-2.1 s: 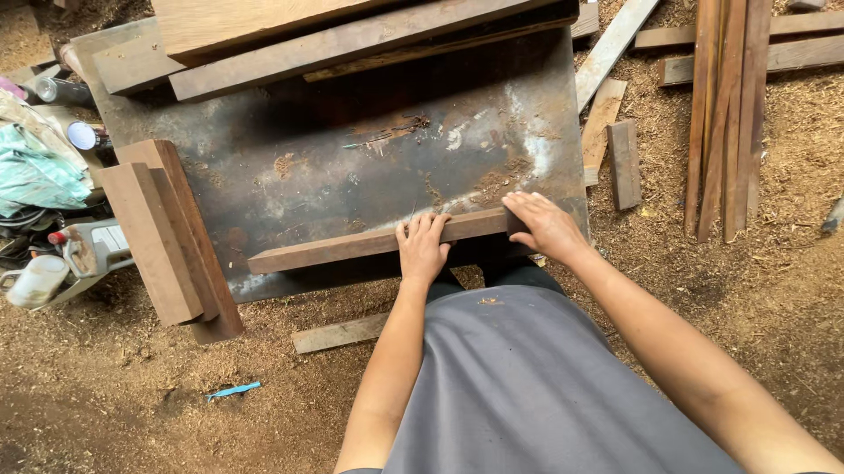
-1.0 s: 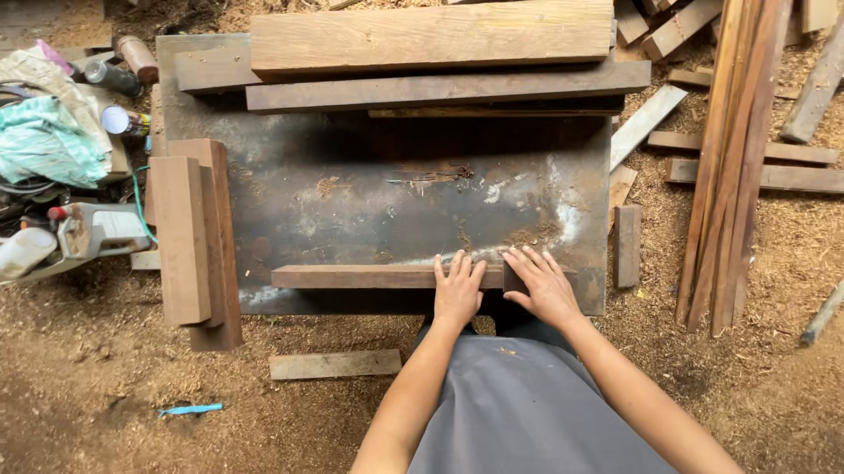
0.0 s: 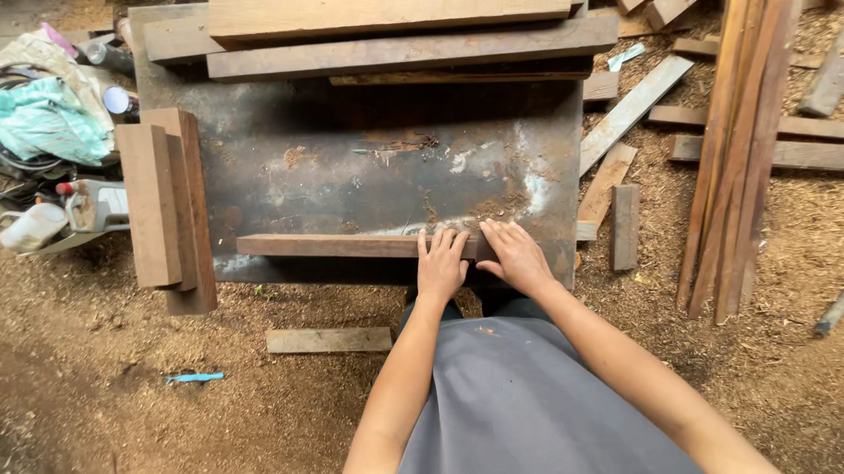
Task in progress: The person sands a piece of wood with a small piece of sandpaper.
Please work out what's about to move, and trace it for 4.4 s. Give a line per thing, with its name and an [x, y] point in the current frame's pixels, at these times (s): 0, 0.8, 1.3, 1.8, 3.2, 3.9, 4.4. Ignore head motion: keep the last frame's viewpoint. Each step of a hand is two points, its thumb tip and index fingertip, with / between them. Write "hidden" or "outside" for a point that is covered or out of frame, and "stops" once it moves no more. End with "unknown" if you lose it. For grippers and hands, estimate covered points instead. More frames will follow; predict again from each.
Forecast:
long brown wooden plank: [390, 245] [399, 237] [396, 235] [400, 242] [375, 240] [366, 238] [369, 229]
small dark sandpaper piece: [491, 245] [461, 239] [415, 236] [387, 240] [308, 237] [266, 238] [283, 232]
left hand: [464, 263]/[466, 232] [429, 267]/[421, 221] [398, 270]/[395, 224] [363, 270]/[354, 223] [283, 260]/[262, 226] [263, 257]/[259, 230] [269, 244]/[266, 219]
right hand: [482, 264]/[488, 221] [451, 256]/[455, 217] [408, 254]/[409, 215] [378, 258]/[384, 220] [306, 255]/[304, 219] [267, 253]/[261, 217] [285, 250]/[280, 214]

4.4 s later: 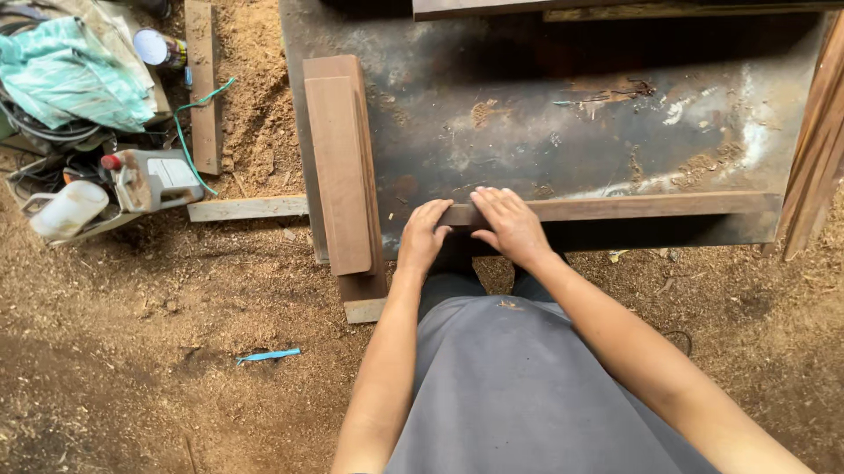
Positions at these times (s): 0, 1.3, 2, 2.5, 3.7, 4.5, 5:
long brown wooden plank: [604, 208] [605, 206] [604, 227] [600, 219] [585, 184] [580, 202] [583, 209]
small dark sandpaper piece: [479, 215] [561, 208] [586, 229] [621, 221] [713, 182] [705, 190] [709, 206]
left hand: [448, 229]/[448, 200] [521, 228]/[516, 195] [550, 242]/[564, 204] [589, 239]/[604, 196] [619, 213]/[624, 161] [605, 227]/[629, 176] [604, 233]/[631, 182]
right hand: [477, 235]/[479, 194] [551, 229]/[557, 186] [573, 252]/[585, 207] [606, 241]/[620, 197] [696, 200]/[713, 154] [691, 206]/[707, 192] [700, 221]/[719, 202]

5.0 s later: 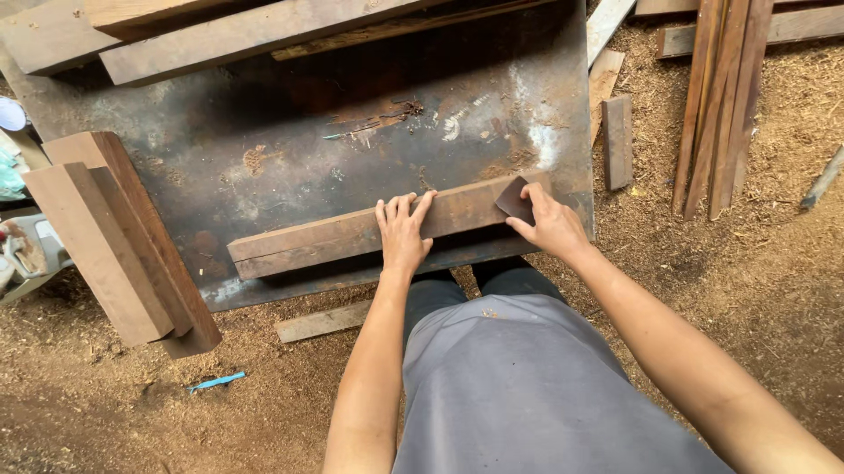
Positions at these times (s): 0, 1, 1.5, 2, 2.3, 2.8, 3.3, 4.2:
small dark sandpaper piece: [517, 200] [532, 190] [485, 197] [457, 204] [454, 191] [392, 228] [381, 212] [325, 229]
left hand: [427, 243]/[431, 191] [475, 233]/[476, 183] [463, 230]/[455, 203] [434, 226]/[418, 203] [398, 241]/[384, 216] [381, 260]/[373, 227] [353, 260]/[341, 232] [300, 282]/[289, 261]
right hand: [510, 219]/[526, 195] [513, 204]/[516, 194] [483, 210]/[485, 194] [462, 216]/[460, 200] [449, 211]/[448, 197] [399, 236]/[397, 221] [383, 227]/[383, 211] [334, 246]/[312, 220]

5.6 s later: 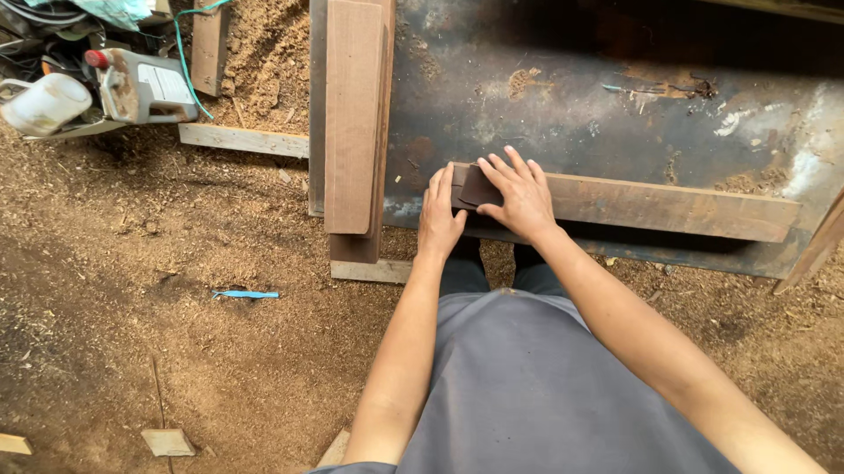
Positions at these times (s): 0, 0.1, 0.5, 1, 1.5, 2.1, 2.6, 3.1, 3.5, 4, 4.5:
long brown wooden plank: [620, 204] [619, 203] [623, 200] [656, 180] [646, 180] [648, 177] [628, 169] [619, 193] [629, 189] [619, 189] [604, 209]
small dark sandpaper piece: [483, 187] [485, 187] [513, 183] [495, 149] [478, 149] [515, 156] [588, 158] [610, 187] [627, 186] [633, 186] [628, 213]
left hand: [463, 213]/[449, 162] [463, 214]/[453, 160] [467, 206]/[462, 151] [475, 162]/[476, 137] [463, 172]/[456, 125] [484, 185]/[480, 128] [525, 178]/[537, 146] [537, 201]/[553, 171] [575, 203]/[590, 170] [588, 205]/[608, 172] [587, 220]/[608, 197]
right hand: [484, 212]/[485, 160] [489, 215]/[489, 163] [512, 209]/[511, 158] [487, 169]/[486, 129] [472, 170]/[480, 123] [508, 181]/[516, 137] [574, 181]/[586, 135] [594, 204]/[604, 161] [611, 206]/[620, 161] [623, 207]/[632, 164] [615, 232]/[632, 189]

